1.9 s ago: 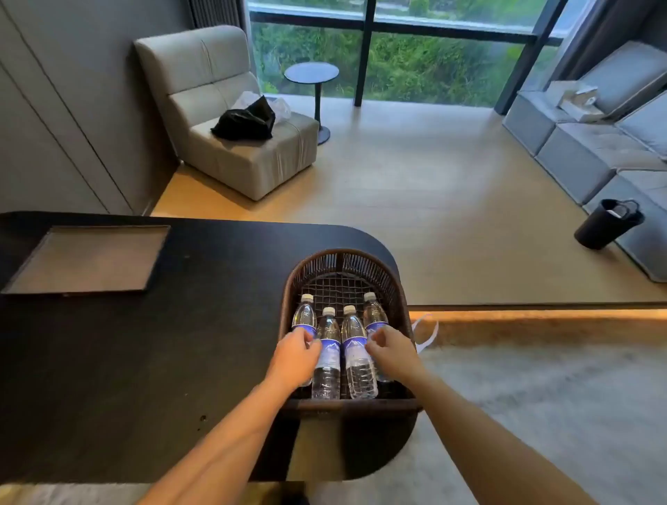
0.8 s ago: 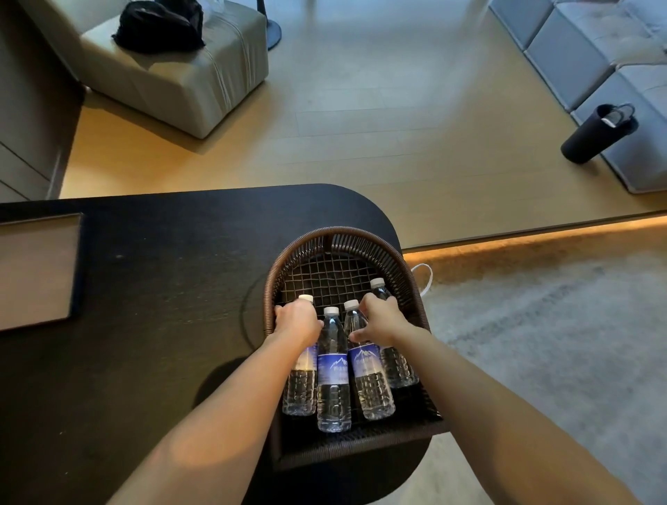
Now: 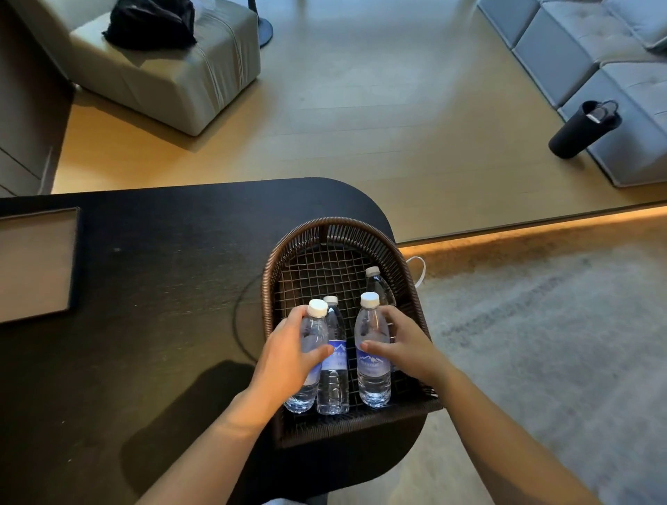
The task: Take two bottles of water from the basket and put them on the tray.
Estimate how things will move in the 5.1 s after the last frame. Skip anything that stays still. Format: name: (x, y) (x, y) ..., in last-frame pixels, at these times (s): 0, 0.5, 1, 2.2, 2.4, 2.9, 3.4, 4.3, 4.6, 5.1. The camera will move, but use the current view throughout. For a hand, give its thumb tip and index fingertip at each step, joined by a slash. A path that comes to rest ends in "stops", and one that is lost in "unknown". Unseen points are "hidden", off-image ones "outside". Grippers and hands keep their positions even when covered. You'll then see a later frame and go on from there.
clear water bottle with blue label: (310, 354) (309, 357) (271, 421) outside outside outside outside outside stops
clear water bottle with blue label: (372, 349) (376, 350) (368, 387) outside outside outside outside stops
left hand: (333, 347)/(319, 310) (330, 360)/(319, 329) (299, 415)/(275, 356) outside outside outside outside outside outside (64, 445)/(66, 446)
right hand: (362, 347)/(367, 314) (367, 357)/(377, 320) (345, 411)/(384, 364) outside outside outside outside outside outside (145, 421)/(167, 412)

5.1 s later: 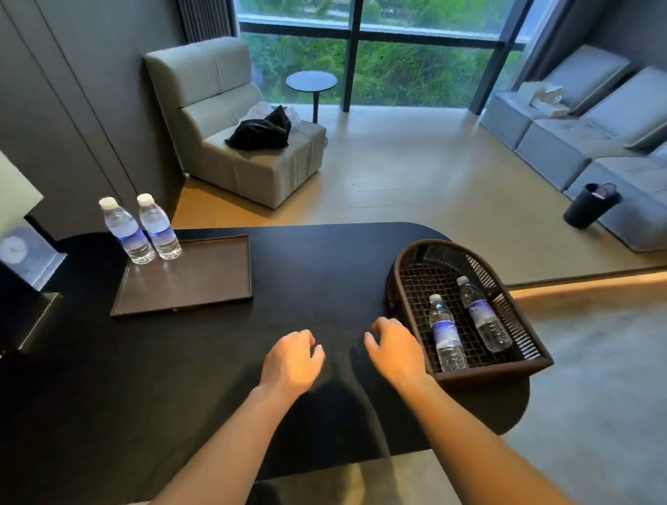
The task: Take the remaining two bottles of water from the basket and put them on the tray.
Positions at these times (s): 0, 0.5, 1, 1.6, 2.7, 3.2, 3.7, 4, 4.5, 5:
clear water bottle with blue label: (446, 334) (446, 334) (446, 334) (445, 337) (453, 296) (347, 326) (185, 327) (125, 292) (108, 252) (116, 241)
clear water bottle with blue label: (483, 313) (483, 313) (483, 313) (462, 324) (484, 304) (395, 314) (248, 312) (188, 284) (163, 260) (163, 247)
left hand: (319, 343)/(314, 348) (439, 336)/(433, 342) (456, 315)/(443, 309) (454, 316)/(436, 312) (468, 294)/(447, 267) (366, 325)/(348, 288) (205, 324)/(182, 292) (144, 290)/(119, 267) (122, 252)/(101, 237) (130, 242)/(112, 225)
right hand: (366, 332)/(373, 332) (487, 339)/(492, 340) (487, 304)/(494, 308) (451, 303)/(462, 300) (481, 303)/(501, 279) (388, 319)/(405, 282) (231, 317)/(243, 281) (168, 286)/(180, 256) (141, 261)/(155, 237) (142, 249)/(156, 226)

